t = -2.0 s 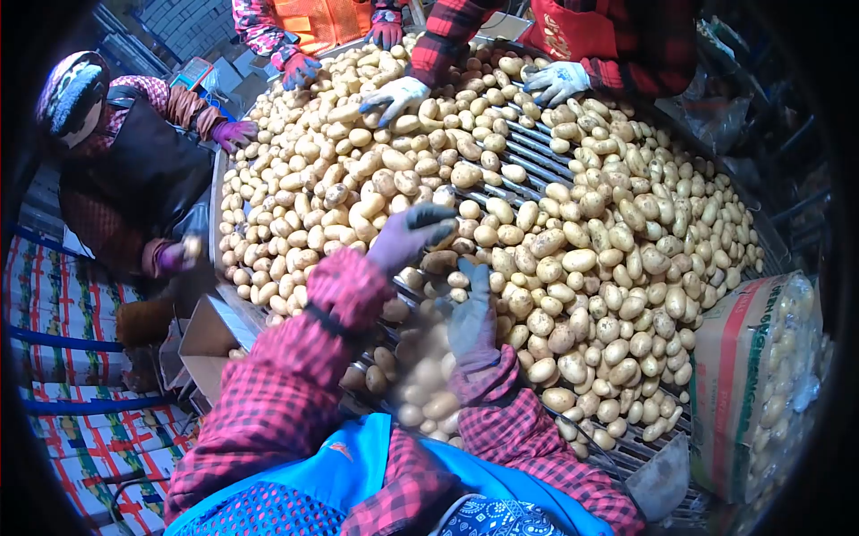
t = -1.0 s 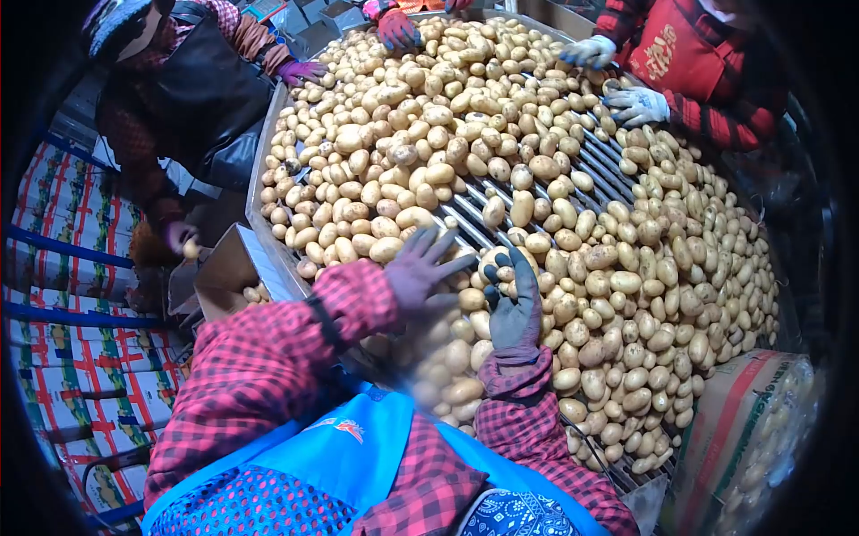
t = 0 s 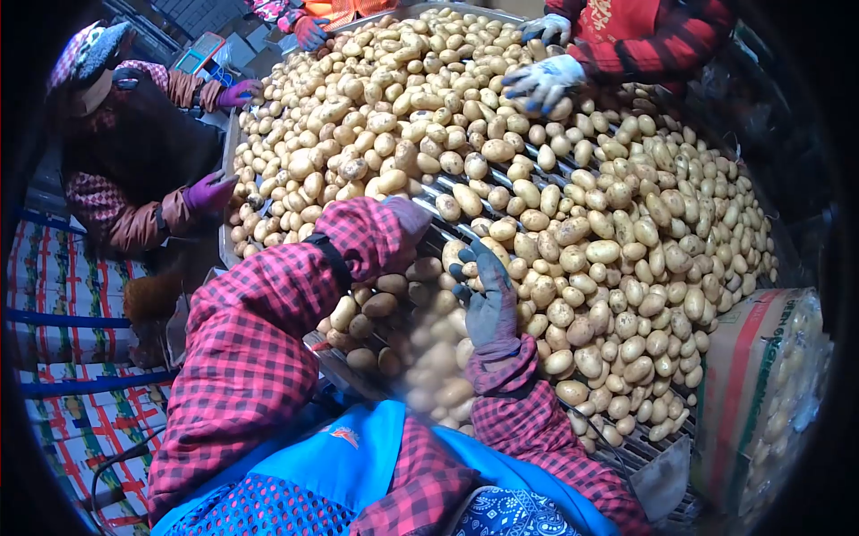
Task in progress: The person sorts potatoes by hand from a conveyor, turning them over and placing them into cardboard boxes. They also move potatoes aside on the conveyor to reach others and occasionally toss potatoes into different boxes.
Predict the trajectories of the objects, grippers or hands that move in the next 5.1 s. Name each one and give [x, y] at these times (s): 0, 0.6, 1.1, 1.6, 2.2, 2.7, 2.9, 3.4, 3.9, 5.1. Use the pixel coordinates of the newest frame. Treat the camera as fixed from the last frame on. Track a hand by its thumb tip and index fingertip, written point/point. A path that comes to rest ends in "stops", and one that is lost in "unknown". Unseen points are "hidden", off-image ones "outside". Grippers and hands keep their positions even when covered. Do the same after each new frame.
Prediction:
small pale potato: hidden [475, 278] [470, 264] [472, 278] [473, 295] [477, 294] [469, 295] [469, 295] [471, 295] [476, 291]
left hand: [411, 238]/[415, 227] [457, 232]/[459, 205] [424, 192]/[430, 173] [451, 293]/[458, 260] [378, 173]/[359, 148] [313, 243]/[295, 218] [315, 240]/[299, 212] [427, 176]/[420, 139] [398, 189]/[398, 168] [386, 216]/[412, 206]
right hand: [488, 259]/[474, 246] [488, 264]/[483, 241] [489, 261]/[480, 236] [456, 275]/[444, 255] [481, 269]/[467, 245] [485, 268]/[471, 246] [479, 269]/[465, 248] [475, 270]/[461, 247] [476, 272]/[463, 250] [484, 265]/[475, 246]

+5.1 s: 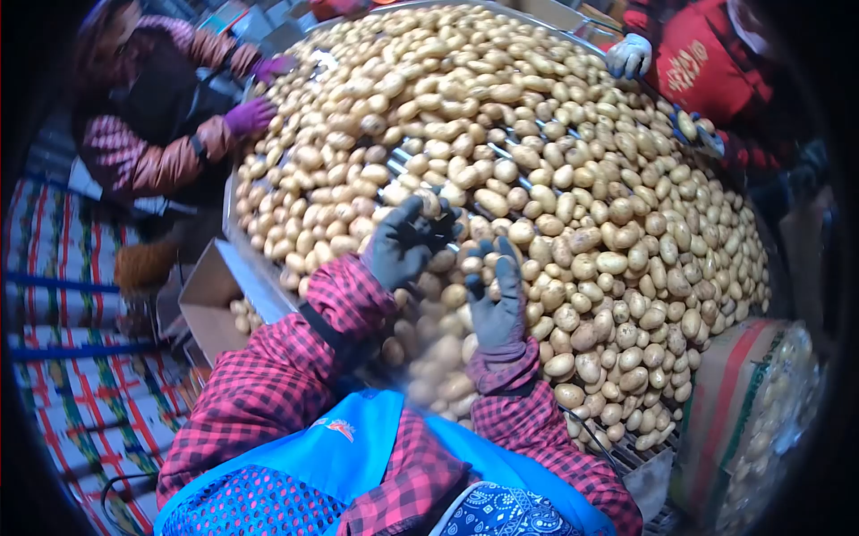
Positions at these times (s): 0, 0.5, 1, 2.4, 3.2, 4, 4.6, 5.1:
small pale potato: [493, 288] [372, 337] hidden hidden hidden hidden hidden hidden
left hand: [413, 204]/[438, 196] [360, 307]/[381, 275] [312, 342]/[321, 316] [395, 317]/[395, 265] [338, 239]/[346, 196] [285, 286]/[282, 263] [288, 263]/[286, 238] [320, 170]/[315, 146]
right hand: [504, 263]/[495, 244] [362, 339]/[367, 303] [300, 390]/[289, 352] [452, 364]/[470, 333] [444, 342]/[458, 309] [395, 324]/[395, 319] [409, 332]/[411, 327] [399, 334]/[401, 316]

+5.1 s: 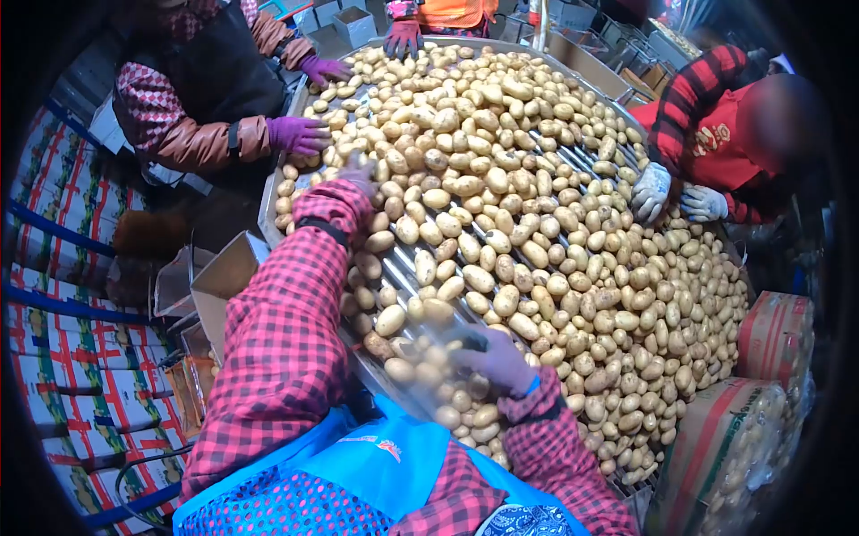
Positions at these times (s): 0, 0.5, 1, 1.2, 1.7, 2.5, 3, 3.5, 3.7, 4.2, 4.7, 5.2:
left hand: [375, 188]/[374, 162] [520, 206]/[522, 174] [393, 249]/[401, 225] [405, 228]/[405, 202] [488, 288]/[502, 241] [491, 235]/[500, 224] [445, 206]/[453, 197] [382, 303]/[395, 269] [400, 341]/[413, 328] [423, 354]/[436, 340] [420, 346]/[433, 333] [473, 382]/[498, 345]
right hand: [451, 363]/[450, 346] [504, 340]/[492, 320] [505, 337]/[490, 320] [501, 338]/[488, 320] [505, 337]/[490, 318] [508, 335]/[491, 317] [508, 334]/[491, 318] [507, 338]/[494, 319] [514, 345]/[502, 322] [511, 332]/[506, 312] [503, 336]/[504, 309] [466, 378]/[484, 328]

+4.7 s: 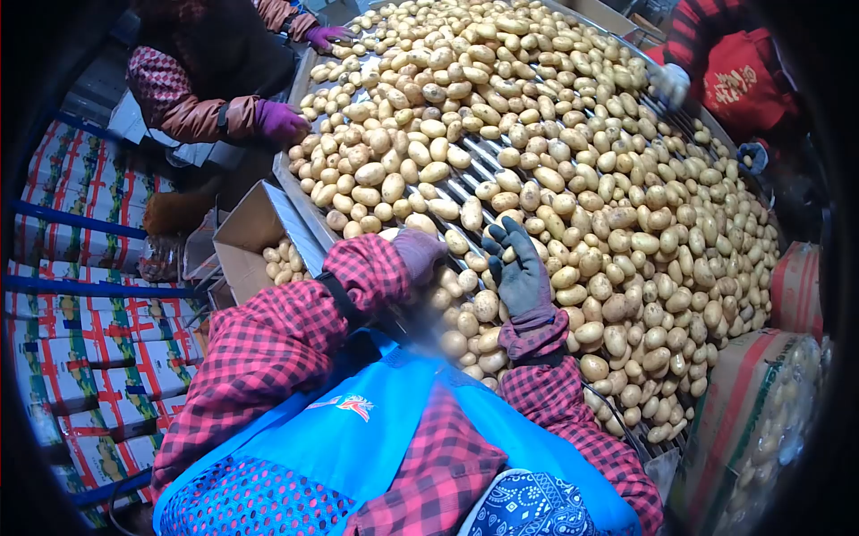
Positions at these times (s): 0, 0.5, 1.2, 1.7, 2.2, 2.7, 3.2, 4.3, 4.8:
left hand: [426, 270]/[439, 256] [460, 281]/[492, 247] [200, 259]/[195, 253] [485, 355]/[530, 320] [479, 221]/[486, 188] [431, 207]/[428, 170] [536, 227]/[549, 202] [544, 176]/[547, 167] [525, 177]/[525, 166]
right hand: [505, 250]/[505, 221] [450, 274]/[472, 226] [442, 309]/[441, 275] [506, 364]/[541, 306] [532, 208]/[559, 172] [538, 172]/[574, 149] [572, 226]/[573, 209] [564, 228]/[558, 214] [562, 230]/[555, 215]

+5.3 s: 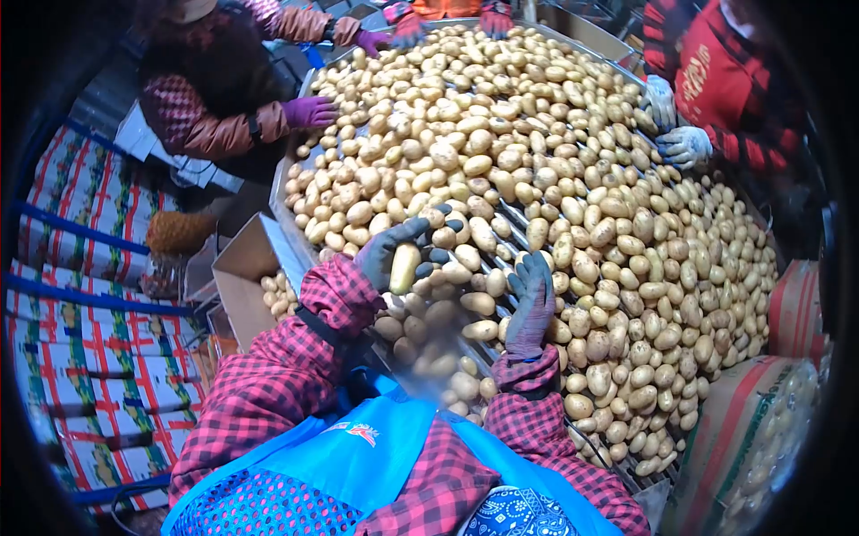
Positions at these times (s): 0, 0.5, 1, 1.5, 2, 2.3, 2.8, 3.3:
small round tan potato: hidden hidden [542, 259] [539, 266] [544, 271] [541, 269] [501, 270] [452, 271]
small oval tan potato: hidden hidden [551, 279] [546, 284] [549, 289] [548, 288] [507, 296] [458, 304]
left hand: [424, 216]/[448, 213] [454, 335]/[465, 294] [485, 274]/[496, 254] [505, 257]/[506, 249] [508, 246]/[513, 229] [512, 255]/[513, 246] [521, 285]/[525, 261] [389, 303]/[409, 283]
right hand: [538, 272]/[534, 255] [486, 293]/[456, 281] [571, 265]/[557, 236] [561, 271]/[554, 246] [553, 272]/[558, 252] [559, 273]/[556, 252] [546, 261]/[531, 240] [481, 265]/[457, 243]

